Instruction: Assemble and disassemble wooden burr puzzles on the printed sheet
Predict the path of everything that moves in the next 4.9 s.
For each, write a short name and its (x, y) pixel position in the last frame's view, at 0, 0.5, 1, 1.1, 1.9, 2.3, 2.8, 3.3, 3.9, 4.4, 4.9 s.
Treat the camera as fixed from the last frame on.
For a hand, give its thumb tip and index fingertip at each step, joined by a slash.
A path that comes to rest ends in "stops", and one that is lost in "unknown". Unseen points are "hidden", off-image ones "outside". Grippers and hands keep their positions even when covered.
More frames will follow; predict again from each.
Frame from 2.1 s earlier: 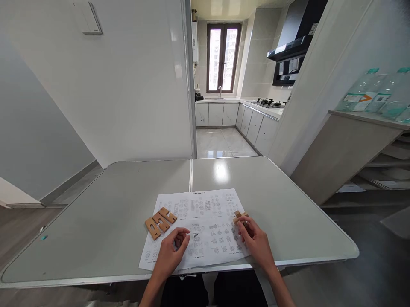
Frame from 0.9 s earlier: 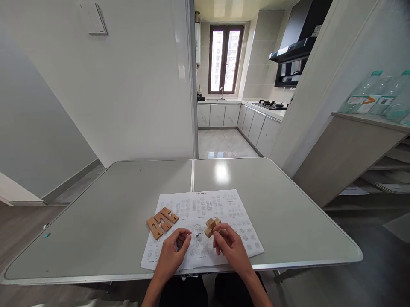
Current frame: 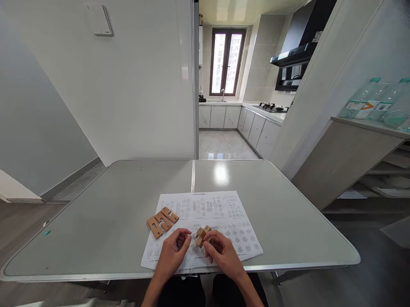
light wooden burr puzzle: (203, 235) (201, 241) (199, 242) (198, 243) (197, 246) (198, 241) (195, 242) (198, 246) stops
left hand: (192, 236)/(191, 236) (194, 242)/(193, 232) (196, 261)/(197, 228) (200, 263)/(199, 229) (203, 259)/(200, 236) (201, 256)/(198, 228) (199, 254)/(195, 233) (201, 260)/(199, 237) stops

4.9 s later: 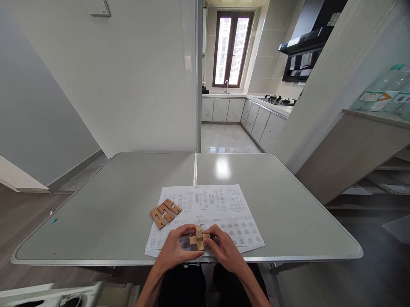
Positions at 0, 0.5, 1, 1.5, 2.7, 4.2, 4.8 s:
left hand: (201, 252)/(200, 230) (199, 245)/(200, 230) (198, 248)/(197, 226) (198, 243)/(194, 223) (198, 246)/(193, 222) (196, 238)/(202, 227) (195, 235)/(196, 234)
right hand: (207, 238)/(205, 239) (204, 242)/(200, 237) (204, 244)/(202, 236) (199, 234)/(200, 221) (202, 233)/(201, 236) (199, 250)/(199, 223) (201, 247)/(201, 228)

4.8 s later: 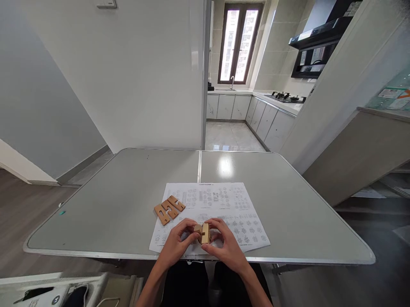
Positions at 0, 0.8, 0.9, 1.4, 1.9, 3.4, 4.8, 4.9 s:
light wooden burr puzzle: (204, 233) (200, 229) (200, 229) (200, 230) (201, 230) (209, 226) (205, 231) (204, 231)
left hand: (199, 232)/(200, 231) (192, 223)/(192, 221) (192, 223)/(192, 221) (193, 224)/(193, 222) (200, 237)/(198, 232) (198, 227)/(195, 225) (205, 236)/(201, 224) (208, 245)/(204, 219)
right hand: (205, 244)/(205, 225) (207, 232)/(212, 213) (207, 232)/(210, 213) (210, 229)/(207, 224) (210, 229)/(209, 233) (226, 219)/(221, 218) (215, 224)/(209, 218) (215, 225)/(208, 219)

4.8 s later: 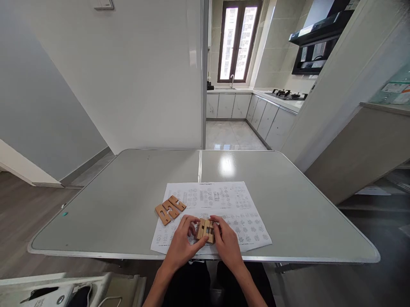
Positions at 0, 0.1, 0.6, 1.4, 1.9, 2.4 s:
light wooden burr puzzle: (206, 230) (205, 230) (202, 236) (177, 233) (154, 222) (161, 215)
flat brown slotted wooden piece: (163, 214) (163, 214) (163, 214) (163, 214) (163, 214) (170, 207)
flat brown notched wooden piece: (171, 209) (171, 209) (171, 209) (171, 209) (171, 208) (177, 203)
left hand: (206, 236)/(202, 223) (209, 244)/(204, 219) (209, 247)/(210, 224) (185, 237)/(179, 220) (162, 223)/(154, 214) (169, 216)/(161, 206)

